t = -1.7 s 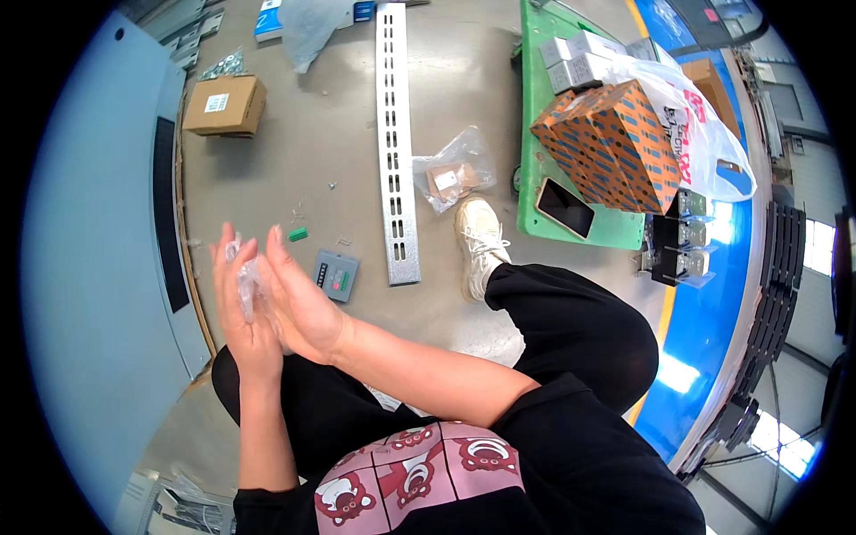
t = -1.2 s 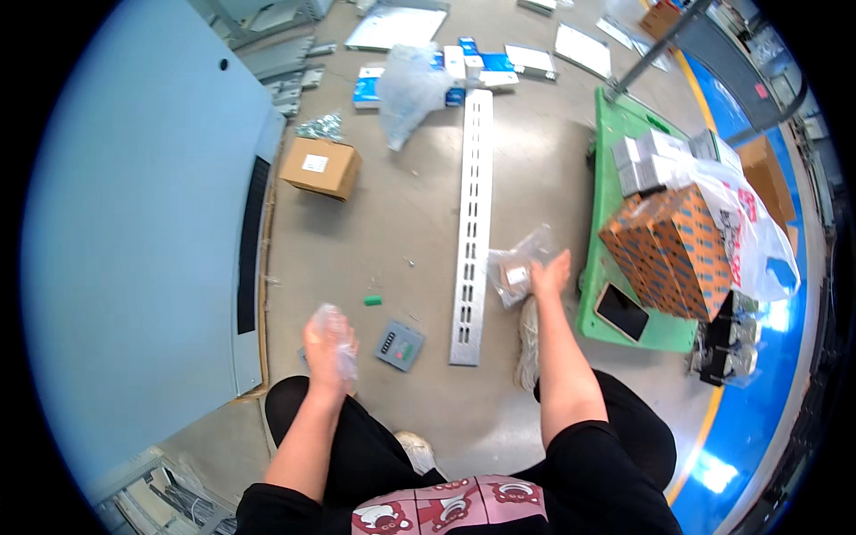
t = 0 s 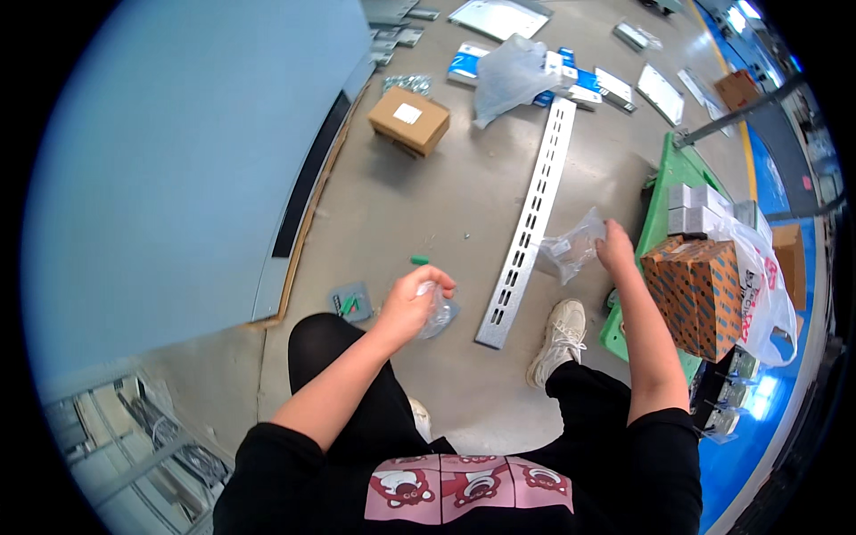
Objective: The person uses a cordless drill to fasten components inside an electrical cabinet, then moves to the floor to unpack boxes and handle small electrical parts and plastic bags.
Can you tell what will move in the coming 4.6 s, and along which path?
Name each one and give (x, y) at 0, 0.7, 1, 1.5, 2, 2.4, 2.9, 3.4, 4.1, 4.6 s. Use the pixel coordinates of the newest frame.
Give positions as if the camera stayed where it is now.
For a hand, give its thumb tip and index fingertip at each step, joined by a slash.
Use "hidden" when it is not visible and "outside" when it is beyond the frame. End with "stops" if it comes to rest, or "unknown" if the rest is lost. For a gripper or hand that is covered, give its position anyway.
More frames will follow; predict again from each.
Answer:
crumpled clear plastic bag: (433, 310) hidden hidden hidden (474, 487) outside (425, 529) (427, 524) hidden hidden
left hand: (438, 286)/(449, 285) (516, 342)/(573, 356) (529, 437)/(564, 407) (524, 447)/(526, 407) (439, 501)/(424, 463) outside/(404, 527) outside outside (375, 407)/(357, 393) (367, 318)/(360, 274)
right hand: (598, 241)/(604, 224) (521, 399)/(501, 367) (584, 312)/(568, 309) (501, 308)/(466, 294) (473, 473)/(425, 487) (482, 505)/(415, 516) (487, 440)/(461, 436) (478, 437)/(463, 429) (496, 428)/(475, 419) (548, 437)/(524, 417)

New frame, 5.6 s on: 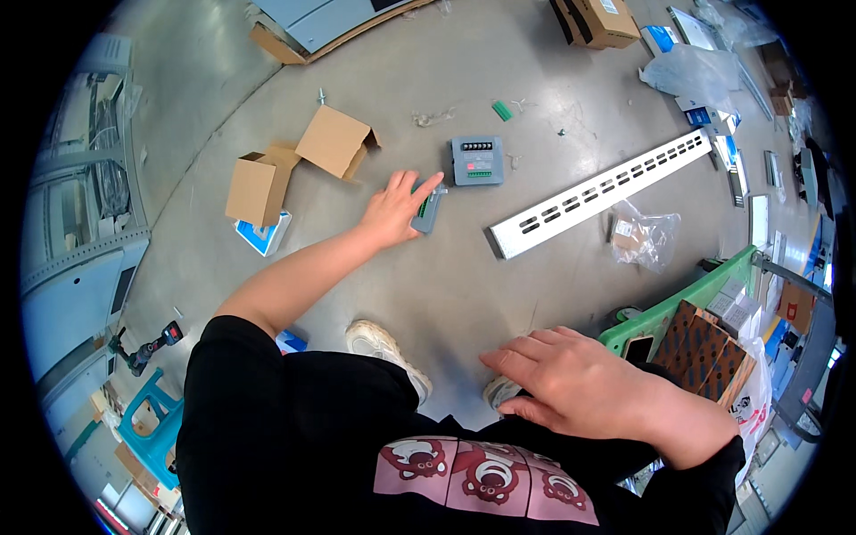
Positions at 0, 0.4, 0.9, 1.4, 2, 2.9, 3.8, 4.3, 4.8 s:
green terminal block connector: (395, 85) (395, 85) (411, 197) (419, 207) (421, 206) (419, 204) (422, 202) (422, 213) (413, 203)
left hand: (416, 229)/(439, 177) (397, 232)/(413, 167) (404, 214)/(413, 184) (415, 219)/(427, 196) (418, 218)/(429, 197) (415, 220)/(424, 193) (426, 214)/(424, 190) (428, 201)/(423, 203) (414, 217)/(420, 192)
right hand: (512, 404)/(499, 359) (498, 323)/(486, 296) (489, 211)/(482, 199) (489, 215)/(487, 208) (481, 210)/(478, 205) (442, 221)/(443, 223) (434, 221)/(437, 220) (420, 214)/(431, 219) (430, 212)/(436, 223)

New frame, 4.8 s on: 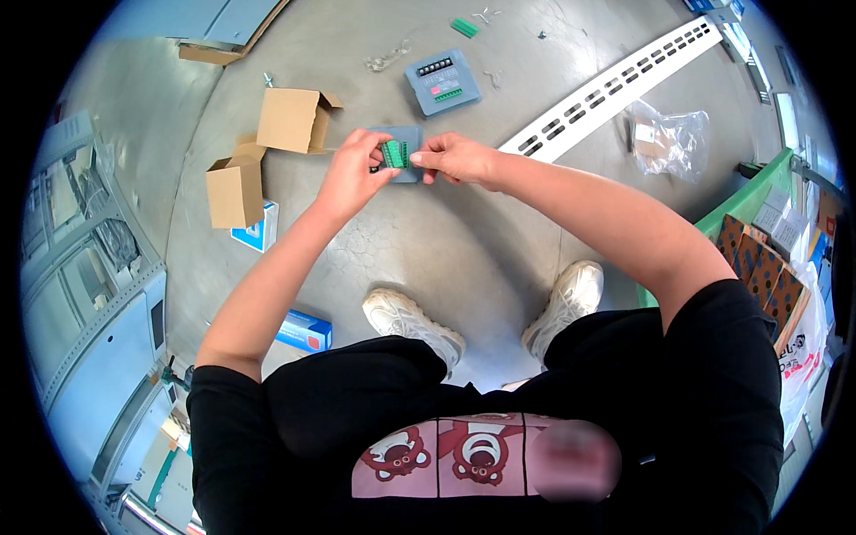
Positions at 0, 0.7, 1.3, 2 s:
green terminal block connector: (392, 154) (400, 171) (401, 158) (402, 154)
right hand: (411, 159)/(423, 169) (427, 156)/(444, 168) (440, 140)/(455, 152) (474, 138)/(488, 148)

